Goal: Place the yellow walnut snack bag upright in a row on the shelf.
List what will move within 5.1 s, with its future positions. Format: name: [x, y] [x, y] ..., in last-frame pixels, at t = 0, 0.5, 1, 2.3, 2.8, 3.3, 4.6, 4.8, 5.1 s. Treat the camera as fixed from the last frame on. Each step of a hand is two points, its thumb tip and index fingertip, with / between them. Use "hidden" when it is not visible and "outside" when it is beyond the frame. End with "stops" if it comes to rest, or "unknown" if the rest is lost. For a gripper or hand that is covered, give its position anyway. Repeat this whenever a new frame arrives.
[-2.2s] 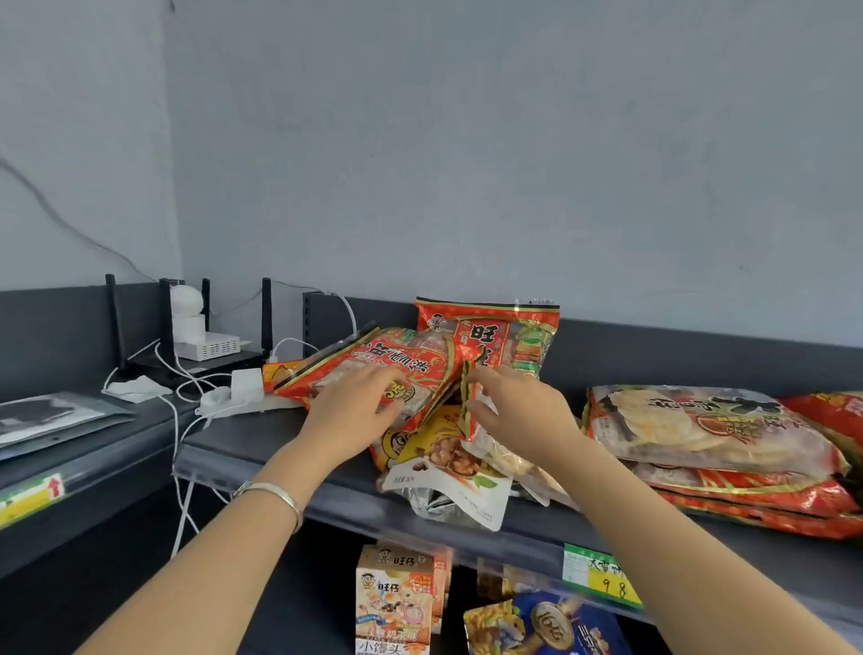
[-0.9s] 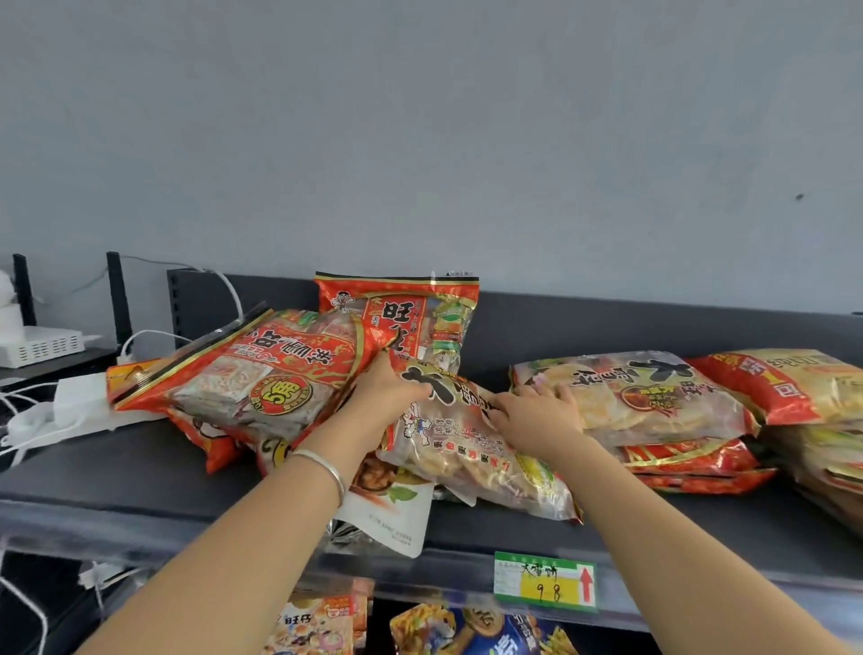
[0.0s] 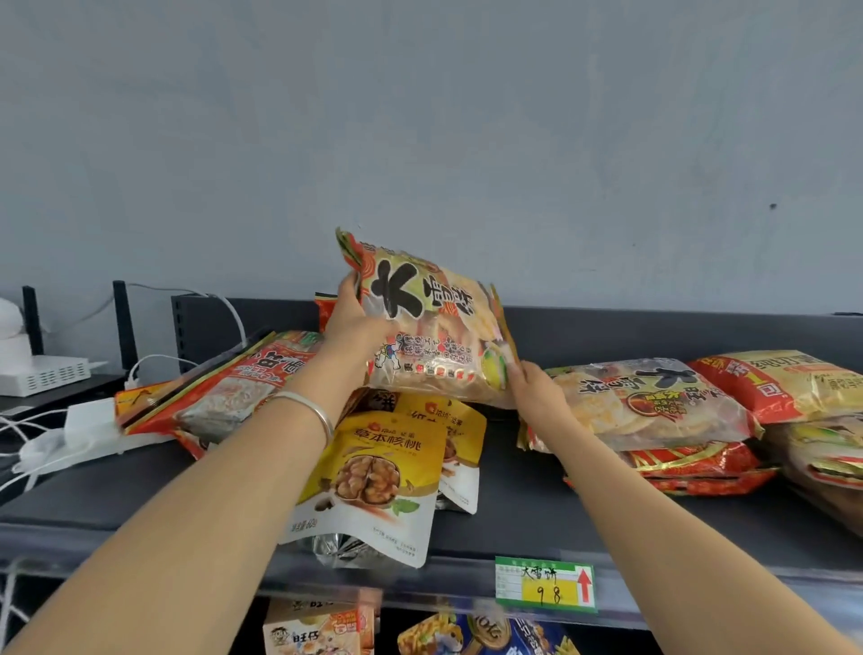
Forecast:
large clear and beige rice cracker bag: [429, 324] [570, 346] [701, 349] [691, 356] stops
yellow herbal walnut pouch: [371, 475] [371, 475] [371, 475] [371, 475] [371, 475] [370, 485] [376, 402] [375, 405] [376, 409]
yellow thin-shell walnut pouch: [461, 452] [461, 452] [461, 452] [461, 452] [461, 452] [461, 452] [451, 457] [443, 464] [445, 467]
red Wangwang snow cookie bag: [236, 389] [236, 389] [236, 389] [236, 389] [266, 389] [251, 395] stops
left hand: [403, 324]/[365, 269] [545, 349]/[509, 340] [698, 385]/[679, 340] [324, 364]/[326, 347] [337, 381]/[336, 359] [396, 436]/[396, 390] [345, 359]/[352, 357] [345, 361]/[352, 360] [348, 367]/[356, 367]
right hand: [509, 357]/[508, 369] [610, 335]/[670, 346] [719, 366]/[792, 334] [375, 366]/[375, 349] [363, 367]/[369, 351] [420, 416]/[427, 414] [460, 424]/[467, 414] [462, 413]/[465, 414] [446, 421]/[456, 420]

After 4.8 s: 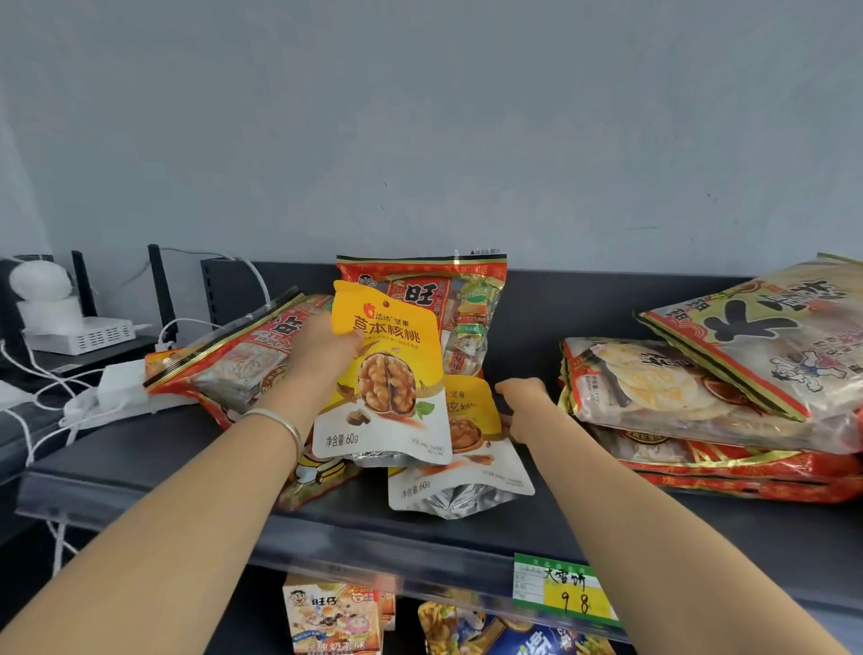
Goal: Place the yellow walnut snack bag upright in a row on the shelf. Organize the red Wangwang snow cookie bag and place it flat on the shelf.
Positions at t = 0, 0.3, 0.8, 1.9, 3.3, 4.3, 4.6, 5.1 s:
yellow herbal walnut pouch: [386, 378] [386, 383] [457, 333] hidden outside outside outside outside
yellow thin-shell walnut pouch: [465, 443] [465, 447] [553, 347] hidden outside outside outside outside
left hand: [361, 329]/[368, 327] [363, 335]/[370, 335] [407, 276]/[414, 266] unknown
right hand: [491, 388]/[495, 389] [472, 396]/[484, 395] [568, 273]/[559, 274] unknown

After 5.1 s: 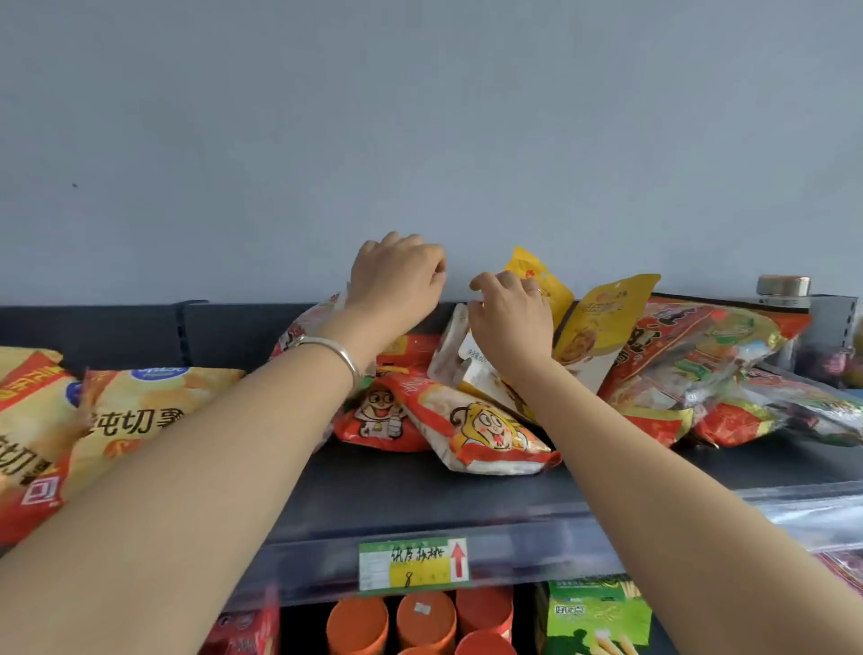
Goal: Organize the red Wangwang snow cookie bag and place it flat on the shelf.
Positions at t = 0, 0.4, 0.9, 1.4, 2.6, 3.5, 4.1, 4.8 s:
left hand: [438, 257]/[439, 262] [132, 279]/[142, 284] outside outside outside outside outside outside
right hand: [483, 299]/[480, 281] [202, 266]/[206, 259] outside outside outside outside outside outside

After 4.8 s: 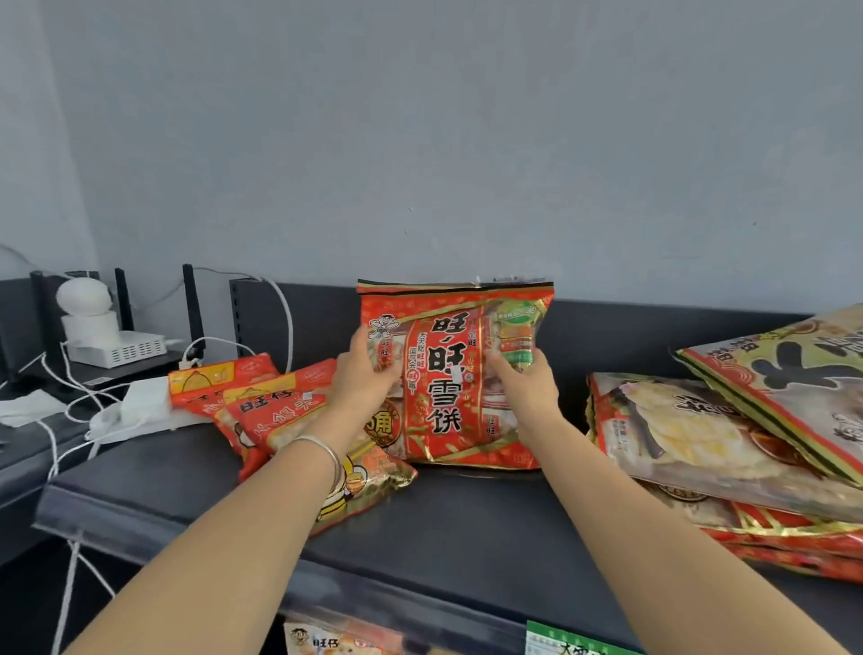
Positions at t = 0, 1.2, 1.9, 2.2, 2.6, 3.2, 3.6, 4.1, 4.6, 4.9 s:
red Wangwang snow cookie bag: [452, 378] [413, 383] stops
red Wangzai mini bun bags with bee cartoon: [303, 429] [299, 445] [307, 443] [311, 442] [283, 418] [276, 408] [303, 393] [511, 444] [522, 456] [557, 455]
left hand: [404, 361]/[367, 321] [257, 439]/[242, 419] [253, 403]/[229, 391] [261, 398]/[222, 387] [234, 365]/[203, 340] [225, 338]/[229, 337] [249, 302]/[249, 307] [460, 327]/[460, 342] [517, 408]/[436, 358] [561, 422]/[477, 359]
right hand: [490, 346]/[507, 348] [303, 417]/[327, 397] [291, 405]/[327, 403] [282, 406]/[329, 391] [267, 378]/[312, 380] [268, 354]/[302, 361] [314, 311]/[358, 310] [540, 334]/[552, 342] [548, 374]/[571, 359] [583, 389]/[592, 370]

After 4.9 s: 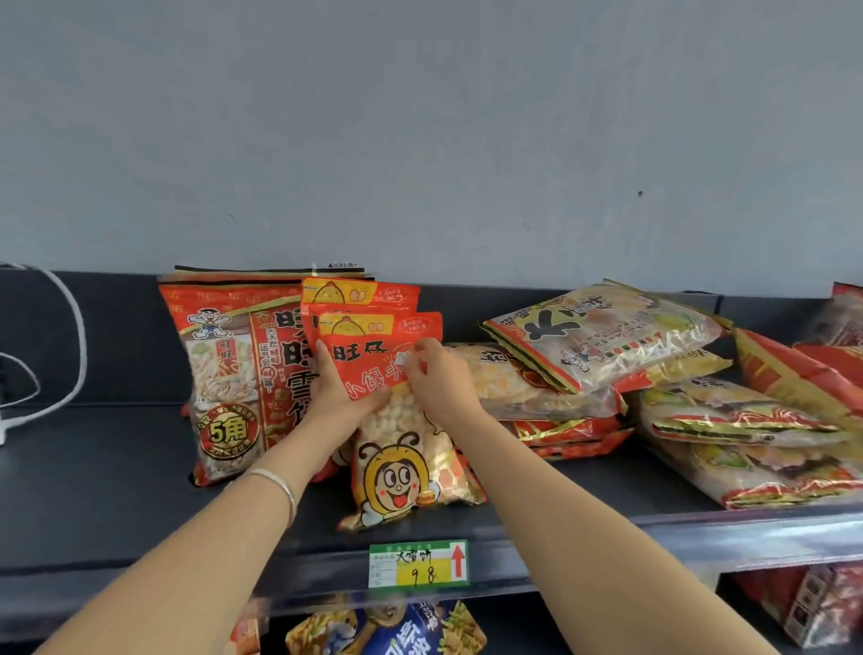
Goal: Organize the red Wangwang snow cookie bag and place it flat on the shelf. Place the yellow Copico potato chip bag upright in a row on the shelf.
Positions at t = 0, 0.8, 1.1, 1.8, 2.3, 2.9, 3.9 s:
large clear and beige rice cracker bag: [603, 334] [603, 334] [589, 331] [528, 333] [424, 348] [417, 342] [417, 342]
yellow Copico potato chip bag: [678, 367] [678, 367] [653, 373] [629, 361] [607, 350] [687, 304] [693, 302]
yellow Copico potato chip bag: [796, 382] [796, 382] [796, 382] [796, 382] [796, 382] [796, 382] [770, 398]
left hand: [393, 384]/[316, 339] [604, 386]/[594, 343] [637, 378]/[641, 325] [621, 333]/[683, 288] [600, 365]/[606, 323] [728, 289]/[691, 300] [734, 314]/[658, 280]
right hand: [408, 355]/[416, 340] [651, 360]/[643, 348] [695, 371]/[704, 348] [689, 332]/[691, 323] [666, 351]/[664, 335] [773, 311]/[760, 293] [814, 377]/[805, 369]

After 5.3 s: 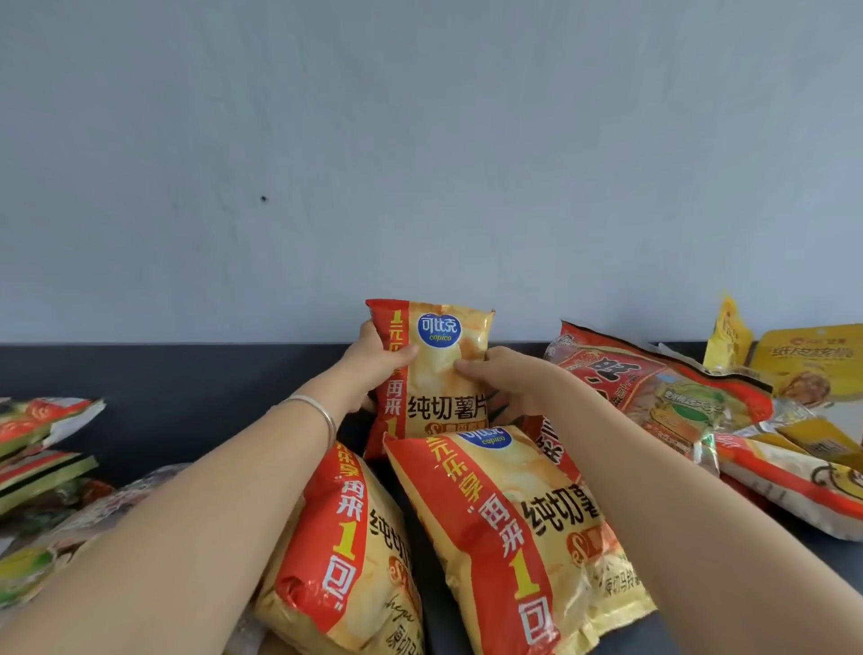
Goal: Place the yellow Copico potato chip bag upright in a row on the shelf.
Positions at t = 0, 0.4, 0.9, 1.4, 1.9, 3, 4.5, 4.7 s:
yellow Copico potato chip bag: [431, 371] [459, 390] [477, 394] [519, 388] stops
yellow Copico potato chip bag: [519, 533] [519, 533] [519, 533] [544, 549] [523, 459] [514, 454] [631, 648] [631, 648]
yellow Copico potato chip bag: [344, 554] [344, 554] [344, 554] [344, 554] [344, 554] [344, 554] [464, 448] [481, 463]
left hand: [418, 345]/[390, 329] [440, 393]/[417, 370] [431, 397]/[405, 373] [472, 430]/[390, 382] [491, 389]/[421, 328] [410, 420]/[369, 362] [508, 513]/[423, 410] [525, 533]/[464, 455]
right hand: [450, 367]/[459, 374] [493, 371]/[502, 389] [506, 388]/[514, 388] [509, 442]/[524, 461] [510, 384]/[512, 375] [512, 415]/[513, 385] [528, 466]/[537, 429] [557, 471]/[569, 433]

